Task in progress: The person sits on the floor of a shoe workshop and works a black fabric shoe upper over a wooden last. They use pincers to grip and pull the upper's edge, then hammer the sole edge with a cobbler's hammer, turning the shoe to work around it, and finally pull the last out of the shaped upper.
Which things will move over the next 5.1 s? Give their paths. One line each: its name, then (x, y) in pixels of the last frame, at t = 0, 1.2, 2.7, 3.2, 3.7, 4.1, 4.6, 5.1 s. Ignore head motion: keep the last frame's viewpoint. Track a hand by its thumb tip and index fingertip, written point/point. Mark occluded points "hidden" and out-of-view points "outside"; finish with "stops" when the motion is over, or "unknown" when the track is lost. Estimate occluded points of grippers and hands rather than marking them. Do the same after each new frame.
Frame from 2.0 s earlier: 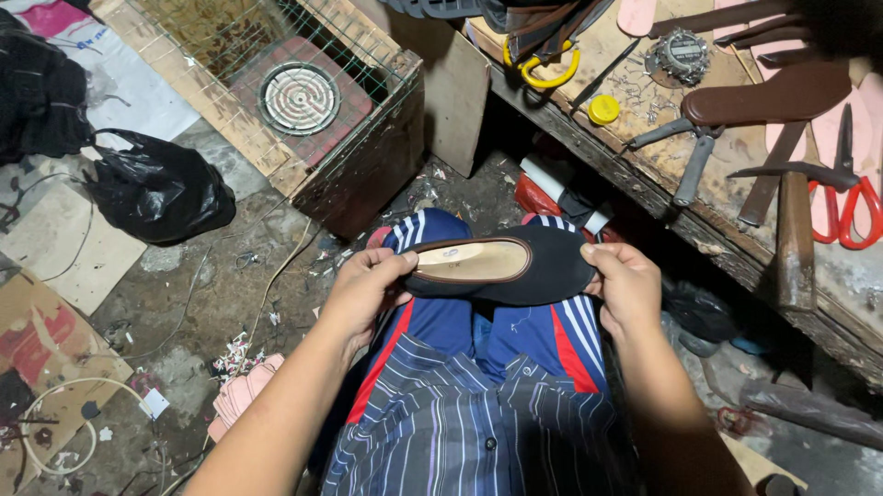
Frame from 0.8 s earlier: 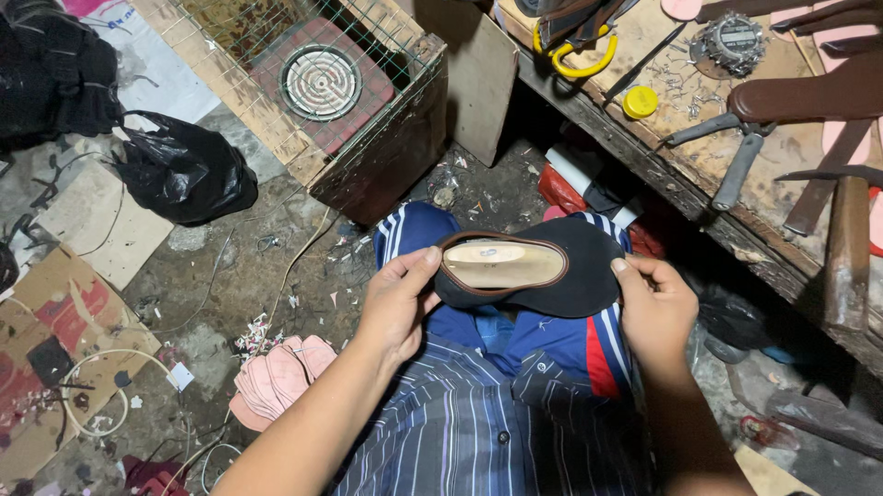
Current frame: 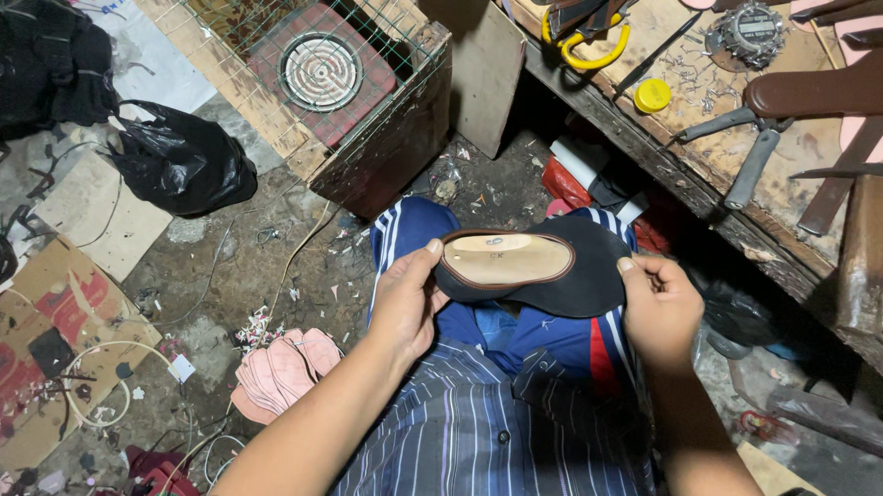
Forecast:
black shoe upper on wooden last: (531, 269) (568, 308) (442, 218) (436, 228) (433, 233) (380, 196) (483, 239) (534, 290)
left hand: (432, 244)/(448, 253) (569, 253)/(574, 221) (366, 140)/(382, 138) (359, 156)/(385, 152) (360, 161)/(390, 157) (355, 163)/(326, 160) (512, 293)/(500, 240) (549, 275)/(541, 208)
right hand: (628, 263)/(631, 261) (634, 176)/(630, 174) (513, 296)/(516, 260) (520, 293)/(510, 280) (510, 287)/(501, 269) (483, 275)/(478, 216) (520, 256)/(561, 183) (559, 258)/(566, 210)

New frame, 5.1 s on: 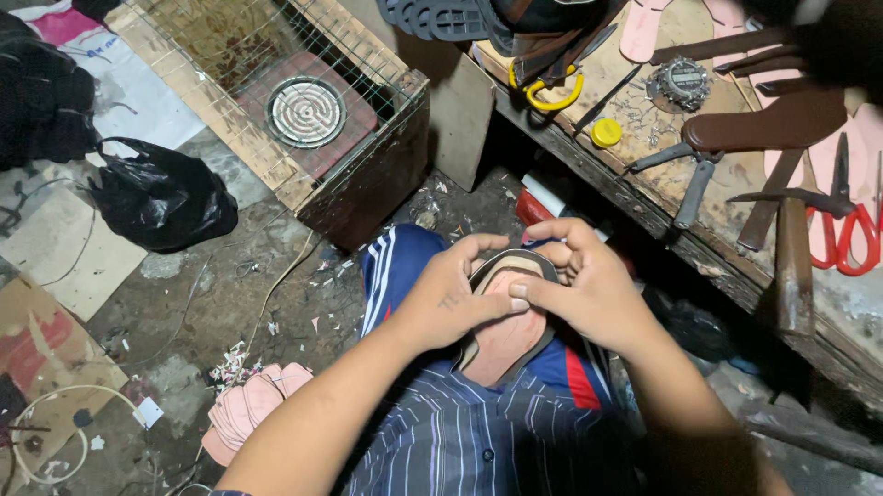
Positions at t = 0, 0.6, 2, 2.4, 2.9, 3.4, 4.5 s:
black shoe upper on wooden last: (508, 317) (521, 301) (433, 225) (459, 243) (465, 269) (468, 278) (407, 192)
grey-handled metal pincers: (687, 168) (687, 168) (837, 160) (586, 296) (583, 349) (587, 362) (421, 192)
left hand: (521, 302)/(510, 240) (542, 277)/(524, 236) (441, 203)/(435, 163) (487, 258)/(486, 205) (521, 310)/(541, 269) (523, 334)/(548, 290) (376, 158)/(384, 130)
right hand: (529, 285)/(533, 240) (557, 222)/(555, 224) (778, 222)/(804, 187) (619, 340)/(575, 286) (580, 400)/(578, 339) (606, 416)/(599, 363) (424, 221)/(446, 201)

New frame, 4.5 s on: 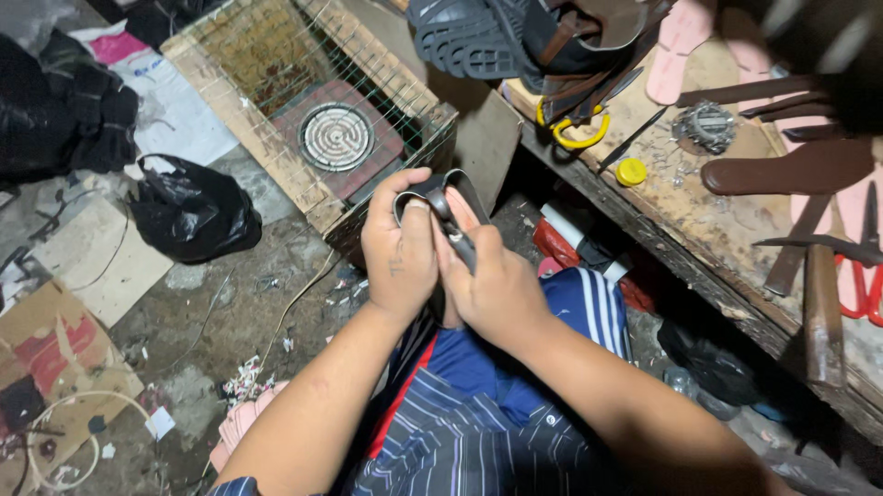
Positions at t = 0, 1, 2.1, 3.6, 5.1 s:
black shoe upper on wooden last: (441, 234) (517, 322) (539, 329) (571, 284) (575, 305)
grey-handled metal pincers: (455, 234) (526, 326) (583, 428) (583, 428) (606, 364)
wooden-handled cobbler's hammer: (822, 299) (822, 299) (831, 295) (857, 286) (851, 294)
left hand: (414, 201)/(423, 175) (514, 267)/(519, 258) (552, 284)/(555, 260) (576, 259)/(577, 219) (587, 333)/(578, 287)
right hand: (455, 260)/(478, 242) (531, 371)/(550, 341) (786, 340)/(846, 348) (827, 327)/(869, 318) (579, 363)/(585, 343)

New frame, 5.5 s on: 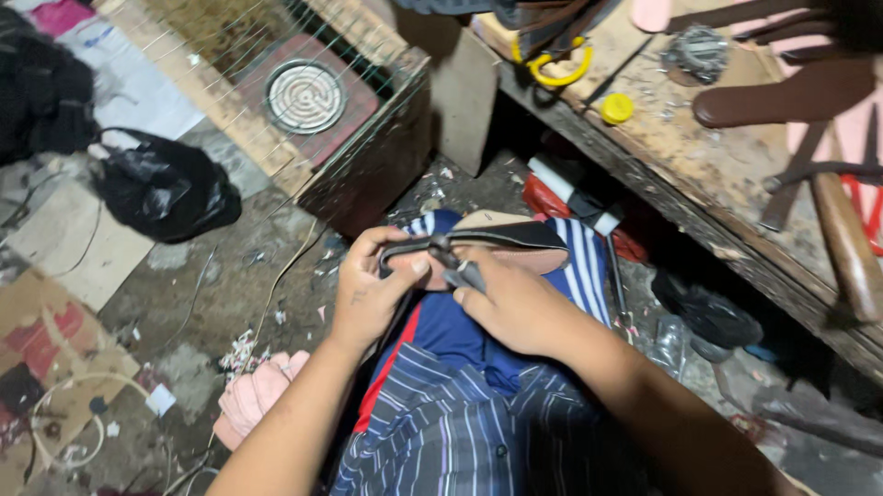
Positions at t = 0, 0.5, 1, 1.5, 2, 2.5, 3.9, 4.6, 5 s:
black shoe upper on wooden last: (480, 248) (478, 263) (473, 270) (473, 260) (473, 259) (482, 261) (521, 253) (534, 290) (550, 235)
grey-handled metal pincers: (459, 270) (465, 328) (494, 334) (466, 296) (464, 303) (469, 296) (618, 304) (605, 334) (592, 256)
left hand: (425, 259)/(413, 233) (430, 307)/(445, 267) (434, 326)/(453, 282) (431, 288)/(439, 252) (440, 268)/(451, 245) (435, 286)/(436, 249) (565, 279)/(577, 221) (573, 303)/(600, 259) (570, 254)/(582, 206)
right hand: (450, 304)/(450, 267) (481, 352)/(462, 298) (498, 365)/(497, 308) (467, 324)/(479, 298) (476, 335)/(484, 307) (470, 317)/(478, 294) (604, 333)/(603, 300) (595, 344)/(607, 318) (578, 263)/(599, 253)

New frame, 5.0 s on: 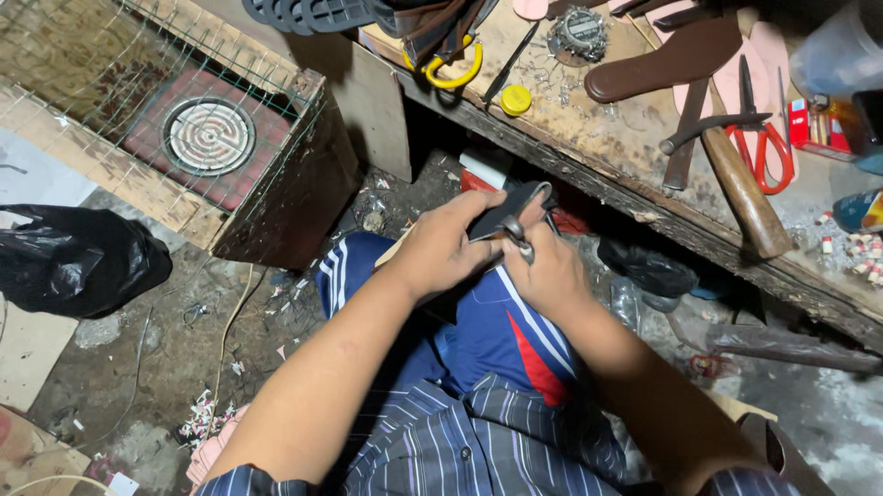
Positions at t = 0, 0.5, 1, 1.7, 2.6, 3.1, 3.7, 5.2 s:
black shoe upper on wooden last: (476, 231) (469, 235) (471, 237) (458, 251) (469, 242) (452, 256) (466, 257) (450, 276)
grey-handled metal pincers: (521, 244) (522, 256) (519, 253) (526, 272) (546, 242) (534, 252) (541, 263) (526, 282)
left hand: (499, 246)/(500, 196) (492, 244)/(487, 205) (486, 249)/(491, 203) (492, 251)/(496, 208) (503, 240)/(509, 197) (503, 255)/(507, 207) (509, 257)/(514, 212) (502, 269)/(492, 230)
right hand: (511, 252)/(530, 239) (522, 272)/(525, 231) (513, 263)/(526, 249) (526, 292)/(525, 271) (534, 239)/(530, 243) (536, 271)/(547, 252) (532, 264)/(545, 259) (524, 299)/(530, 272)

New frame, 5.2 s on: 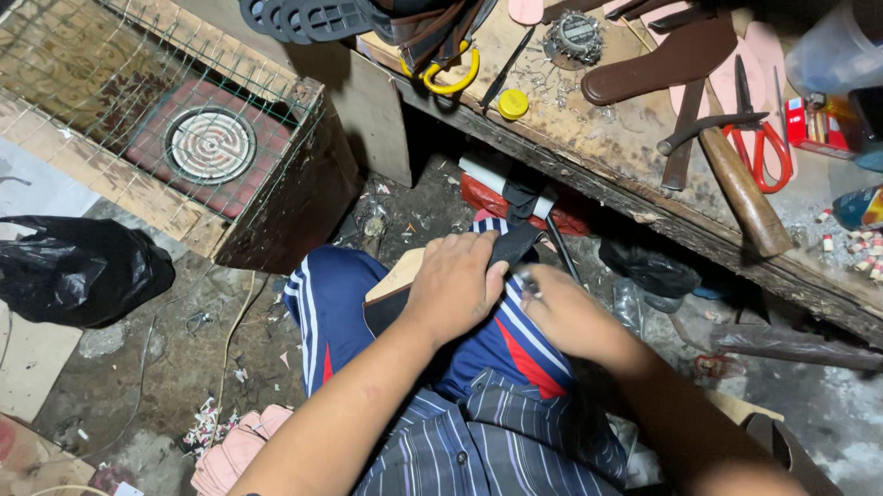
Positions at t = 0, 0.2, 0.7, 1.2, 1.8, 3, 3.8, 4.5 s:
grey-handled metal pincers: (528, 284) (534, 276) (529, 270) (534, 279) (536, 270) (546, 271) (540, 283) (542, 280)
left hand: (503, 270)/(493, 232) (508, 278)/(496, 236) (504, 265)/(497, 231) (513, 269)/(502, 238) (511, 265)/(501, 234) (521, 264)/(517, 235) (529, 270)/(523, 244) (530, 270)/(522, 257)
right hand: (527, 301)/(531, 274) (532, 298)/(534, 270) (520, 288)/(528, 271) (533, 305)/(535, 287) (530, 283)/(535, 270) (538, 282)/(546, 272) (562, 284)/(567, 279) (552, 290)/(557, 281)

